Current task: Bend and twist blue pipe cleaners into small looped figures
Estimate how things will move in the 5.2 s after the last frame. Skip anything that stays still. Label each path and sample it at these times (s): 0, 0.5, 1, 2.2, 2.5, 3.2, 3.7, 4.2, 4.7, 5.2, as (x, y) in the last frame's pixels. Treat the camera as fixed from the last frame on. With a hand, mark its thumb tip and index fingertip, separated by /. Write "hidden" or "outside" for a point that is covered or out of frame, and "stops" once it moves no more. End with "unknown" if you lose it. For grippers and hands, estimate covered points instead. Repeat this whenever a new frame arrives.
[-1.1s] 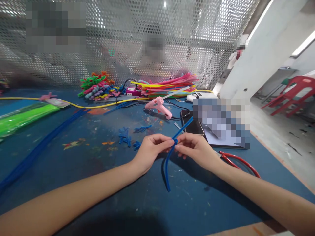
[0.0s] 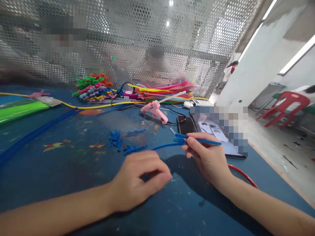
blue pipe cleaner: (180, 140) (167, 151) (171, 148) (176, 169) (177, 164) (176, 163) (175, 162) (182, 160) (177, 161) (185, 165)
left hand: (170, 173)/(171, 180) (171, 155)/(170, 154) (167, 153)/(166, 148) (174, 170)/(170, 173) (164, 164)/(171, 162) (168, 162)/(171, 168) (169, 158)/(170, 162) (174, 165)/(183, 162) (178, 155)/(179, 151) (161, 135)/(186, 154)
right hand: (187, 140)/(187, 137) (175, 161)/(174, 157) (183, 154)/(181, 152) (174, 177)/(174, 185) (172, 172)/(175, 179) (171, 168)/(171, 174) (175, 168)/(190, 179) (178, 162)/(175, 174) (244, 157)/(239, 150) (245, 157)/(237, 150)

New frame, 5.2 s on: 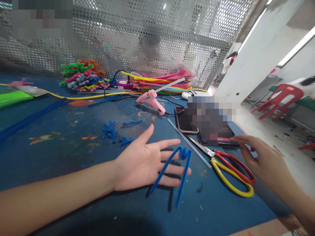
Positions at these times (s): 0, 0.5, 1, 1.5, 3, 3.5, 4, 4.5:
blue pipe cleaner: (182, 155) (176, 144) (174, 146) (172, 145) (170, 151) (166, 147) (171, 143) (173, 141)
left hand: (157, 125)/(183, 144) (148, 119)/(176, 132) (153, 123)/(176, 136) (156, 126)/(175, 136) (170, 146)/(173, 139) (167, 141)/(164, 143) (170, 138)/(175, 138) (170, 151)/(174, 136)
right hand: (241, 146)/(234, 139) (230, 131)/(223, 126) (215, 113)/(208, 106) (214, 115)/(207, 108) (226, 131)/(219, 124) (168, 151)/(170, 152) (171, 145)/(174, 153) (173, 146)/(172, 154)

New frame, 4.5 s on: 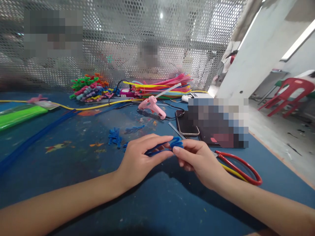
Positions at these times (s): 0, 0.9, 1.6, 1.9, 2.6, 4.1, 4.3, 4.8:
blue pipe cleaner: (173, 144) (180, 159) (179, 159) (180, 161) hidden (165, 152) stops
left hand: (170, 153)/(173, 139) (179, 164)/(183, 158) (176, 163)/(173, 154) (178, 164)/(173, 164) (176, 164)/(171, 167) (157, 151)/(155, 156) (156, 152)/(154, 158) (160, 150)/(155, 156)
right hand: (172, 148)/(173, 156) (180, 140)/(186, 162) (179, 142)/(187, 160) (179, 144)/(189, 164) (174, 145)/(186, 166) (170, 152)/(168, 151) (169, 155)/(167, 155) (166, 153)/(174, 162)

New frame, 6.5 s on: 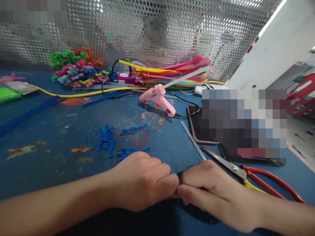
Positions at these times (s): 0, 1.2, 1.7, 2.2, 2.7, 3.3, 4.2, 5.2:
blue pipe cleaner: hidden (179, 183) (183, 172) (183, 172) (181, 171) (178, 174) (184, 171) outside
left hand: (179, 187)/(162, 188) (180, 184)/(165, 179) (171, 171)/(170, 172) (169, 167)/(169, 170) (172, 168)/(168, 169) (177, 176)/(171, 169) (179, 173)/(175, 165) outside
right hand: (178, 191)/(197, 211) (180, 180)/(197, 202) (175, 179)/(189, 197) (183, 174)/(200, 197) (180, 176)/(190, 197) (178, 168)/(188, 194) (183, 161)/(192, 180) (169, 189)/outside

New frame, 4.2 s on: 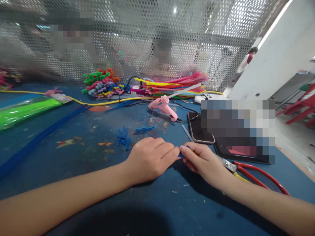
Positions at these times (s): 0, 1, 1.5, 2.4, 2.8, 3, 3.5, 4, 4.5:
blue pipe cleaner: (181, 155) (165, 185) (162, 190) (164, 183) (174, 199) (173, 199) (175, 190) (172, 180) (172, 179)
left hand: (177, 157)/(175, 152) (151, 188)/(152, 185) (152, 191)/(155, 189) (170, 175)/(165, 188) (184, 195)/(175, 203) (185, 196)/(175, 198) (179, 189)/(178, 193) (171, 187)/(172, 184) (168, 185)/(171, 185)
right hand: (180, 147)/(187, 163) (170, 162)/(166, 208) (163, 186)/(167, 206) (180, 176)/(183, 183) (177, 179)/(193, 199) (175, 181)/(188, 198) (178, 175)/(190, 193) (174, 176)/(180, 192) (173, 184)/(174, 191)

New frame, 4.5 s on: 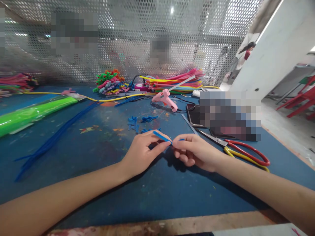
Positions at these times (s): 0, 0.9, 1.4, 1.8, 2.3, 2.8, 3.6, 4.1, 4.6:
blue pipe cleaner: (171, 142) (171, 145) (172, 157) (171, 149) (170, 158) (174, 157) (172, 146) (174, 140) (174, 139)
left hand: (169, 145)/(171, 146) (172, 142)/(168, 149) (164, 161)/(170, 163) (170, 150)/(171, 153) (173, 155)/(166, 158) (167, 166)/(175, 168) (173, 145)/(167, 148) (171, 144)/(169, 142) (173, 143)/(170, 142)
right hand: (172, 143)/(174, 149) (174, 150)/(176, 156) (173, 155)/(175, 163) (174, 152)/(173, 155) (179, 170)/(176, 173) (173, 154)/(177, 169) (182, 150)/(176, 147) (176, 157)/(171, 154) (174, 139)/(173, 140)

